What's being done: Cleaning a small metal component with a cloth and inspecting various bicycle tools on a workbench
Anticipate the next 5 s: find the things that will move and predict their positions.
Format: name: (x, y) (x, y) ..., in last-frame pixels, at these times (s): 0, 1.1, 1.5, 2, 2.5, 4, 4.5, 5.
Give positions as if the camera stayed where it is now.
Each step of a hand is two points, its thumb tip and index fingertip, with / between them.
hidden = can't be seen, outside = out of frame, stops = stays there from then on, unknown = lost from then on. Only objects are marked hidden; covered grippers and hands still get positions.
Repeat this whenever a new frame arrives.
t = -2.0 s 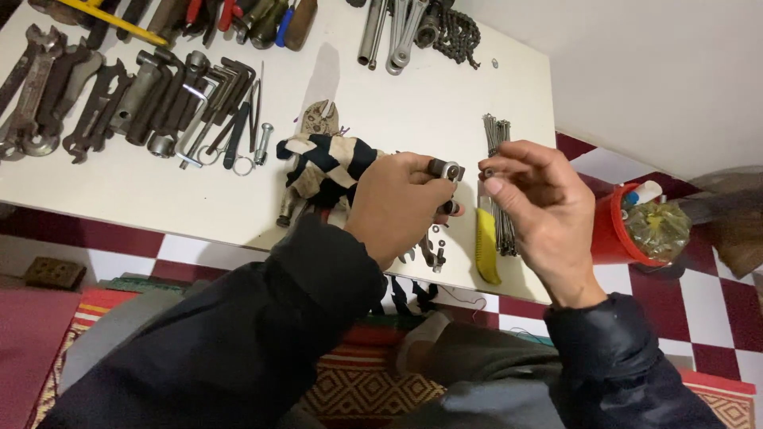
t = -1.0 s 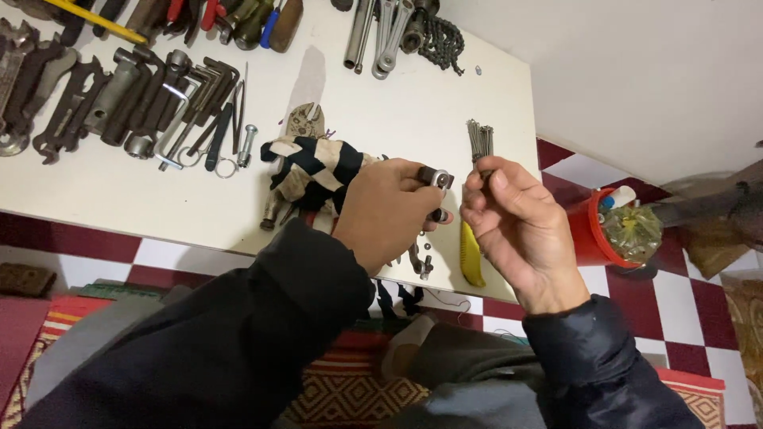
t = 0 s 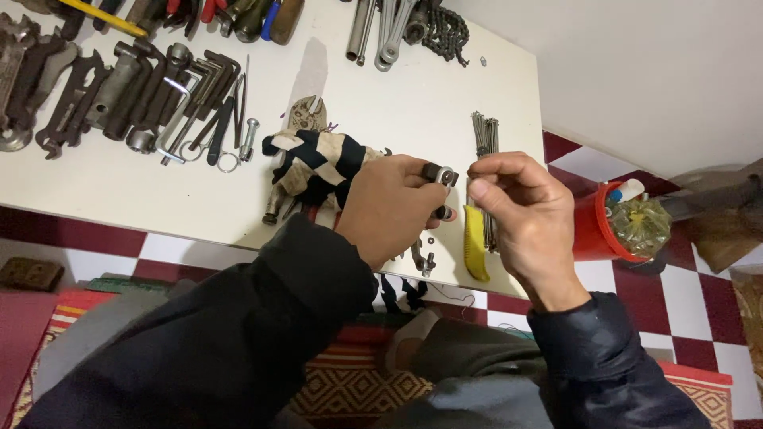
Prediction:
small metal nut: (472, 178) (451, 188) (451, 186) (446, 187) (445, 187) (447, 187) hidden hidden
left hand: (453, 190)/(449, 175) (443, 197)/(438, 183) (439, 193)/(430, 177) (433, 192)/(422, 177) (430, 191)/(424, 179) (436, 190)/(431, 184) (430, 188)/(423, 179) (432, 189)/(424, 178)
right hand: (474, 183)/(479, 164) (445, 195)/(454, 184) (454, 191)/(454, 179) (444, 193)/(443, 181) (445, 193)/(446, 184) (447, 189)/(455, 182) stops

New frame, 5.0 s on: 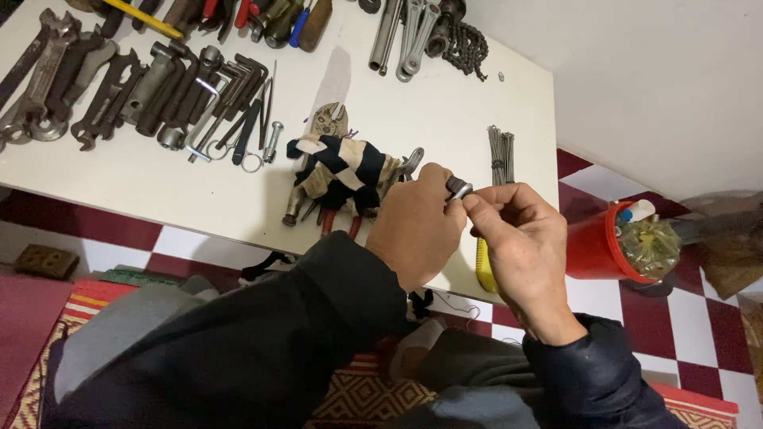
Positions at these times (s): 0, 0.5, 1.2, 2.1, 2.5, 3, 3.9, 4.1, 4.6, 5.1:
left hand: (452, 198)/(444, 187) (451, 195)/(444, 183) (455, 205)/(446, 181) (454, 197)/(456, 171) (454, 198)/(454, 171) stops
right hand: (468, 198)/(473, 197) (460, 198)/(468, 195) (468, 201)/(474, 196) (474, 196)/(480, 195) (474, 194)/(476, 194) (484, 191)/(475, 201) (473, 196)/(477, 195) (476, 192)/(473, 197) (495, 188)/(474, 205) (472, 193)/(473, 197)

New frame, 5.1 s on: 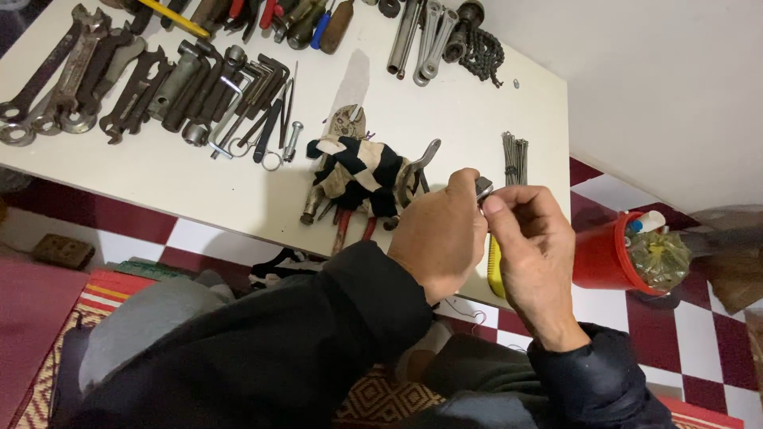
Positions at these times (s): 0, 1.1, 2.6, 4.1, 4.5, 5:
metal bicycle brake caliper: (483, 189) (484, 190) (483, 183) (420, 152) (433, 163) (436, 166)
small metal nut: hidden hidden hidden (429, 108) (441, 121) (446, 128)
left hand: (472, 212)/(466, 172) (474, 215)/(470, 177) (501, 175)/(488, 147) (428, 120)/(423, 96) (437, 133)/(437, 107) (444, 137)/(442, 116)
right hand: (490, 195)/(491, 200) (501, 187)/(488, 206) (472, 223)/(501, 176) (438, 216)/(438, 219) (432, 203)/(436, 188) (438, 208)/(441, 203)

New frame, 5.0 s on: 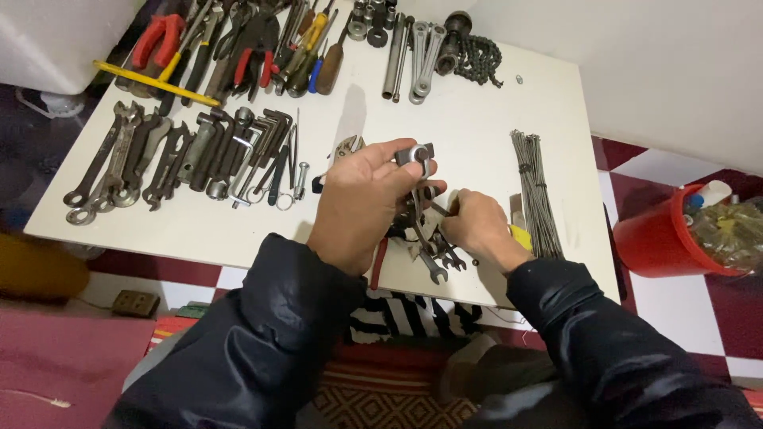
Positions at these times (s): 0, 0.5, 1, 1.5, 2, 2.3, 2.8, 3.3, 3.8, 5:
metal bicycle brake caliper: (418, 191) (420, 195) (430, 198) (435, 208) (435, 213) (441, 202) (446, 204) (444, 222) (446, 212) (445, 220)
small metal nut: (421, 154) (425, 159) (438, 167) (449, 178) (450, 187) (460, 177) (456, 179) (460, 208) (461, 190) (460, 200)
small dark open-end wrench: (444, 212) (465, 181) (485, 189) (487, 190) (482, 199) (479, 209) (505, 196) (492, 210) (483, 220) (485, 220)
left hand: (415, 165)/(419, 142) (419, 171)/(417, 150) (430, 178)/(433, 154) (436, 188)/(440, 163) (444, 197)/(450, 180) (447, 187)/(454, 161) (447, 190)/(454, 164) (446, 214)/(455, 193) (449, 197)/(459, 176) (450, 209)/(460, 187)
right hand: (451, 223)/(453, 217) (467, 198)/(459, 183) (497, 201)/(479, 189) (495, 197)/(479, 186) (494, 206)/(474, 192) (481, 216)/(471, 206) (507, 211)/(494, 195) (489, 217)/(478, 205) (484, 219)/(483, 217) (479, 221)/(474, 213)

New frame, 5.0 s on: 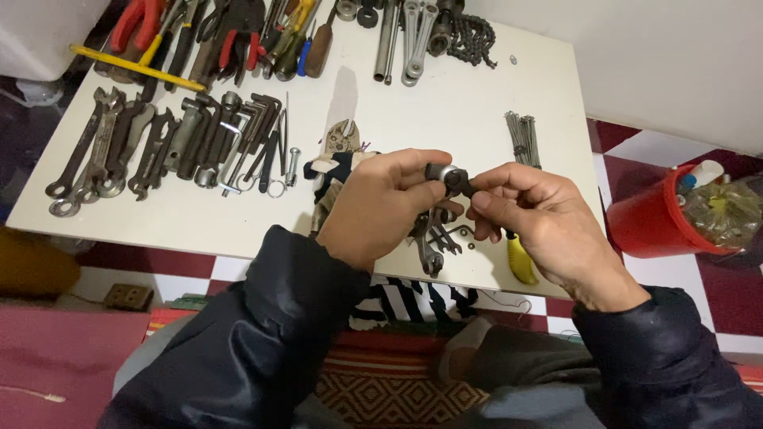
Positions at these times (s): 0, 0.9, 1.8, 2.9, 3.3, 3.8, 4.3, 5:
metal bicycle brake caliper: (439, 200) (435, 182) (447, 181) (444, 202) (441, 205) (445, 197) (445, 207) (445, 196)
small metal nut: (453, 179) (439, 155) (449, 154) (455, 181) (454, 185) (458, 174) stops
small dark open-end wrench: (479, 199) (469, 225) (478, 226) (491, 192) (489, 196) (488, 192) (484, 190) (479, 192)
left hand: (443, 189)/(454, 165) (424, 142)/(440, 142) (443, 161)/(447, 138) (447, 190)/(454, 165) (445, 193)/(452, 165) (445, 188)/(455, 148) (450, 155)/(462, 150) (432, 154)/(447, 151)
right hand: (472, 201)/(468, 192) (436, 234)/(445, 216) (451, 235)/(454, 207) (485, 195)/(471, 185) (473, 198)/(460, 199) (473, 188)/(469, 183) (478, 188)/(474, 196) (470, 191)/(468, 204)

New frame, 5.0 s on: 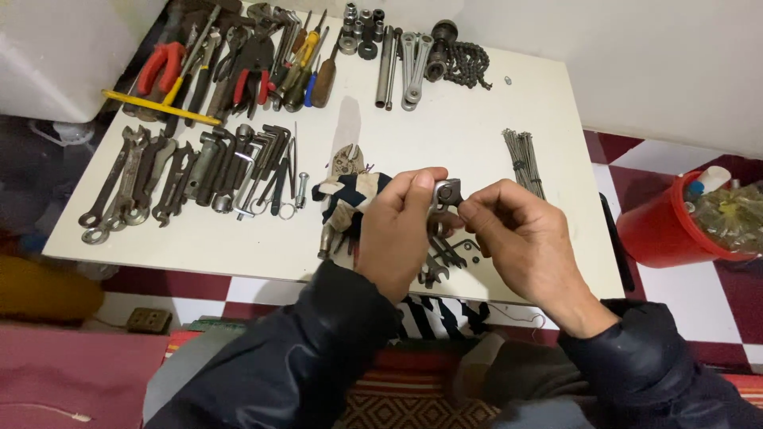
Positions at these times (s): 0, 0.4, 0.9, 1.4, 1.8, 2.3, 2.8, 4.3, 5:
metal bicycle brake caliper: (441, 212) (444, 195) (448, 198) (444, 199) (447, 199) (448, 199) (447, 198) stops
small dark open-end wrench: (472, 207) (479, 206) (472, 218) (460, 222) (463, 220) (460, 222) (454, 223) (472, 218) (457, 222)
left hand: (425, 174)/(440, 171) (438, 193)/(439, 161) (431, 189)/(452, 168) (428, 190)/(452, 176) (429, 185)/(450, 175) (426, 183)/(447, 176) (425, 179)/(445, 171) (422, 180)/(444, 176) (420, 175)/(441, 167)
right hand: (464, 207)/(463, 219) (473, 202)/(469, 214) (466, 210)/(463, 177) (462, 214)/(459, 182) (462, 211)/(460, 181) (462, 214)/(463, 183) (460, 212)/(462, 180) (470, 218)/(455, 211) (459, 216)/(462, 181)

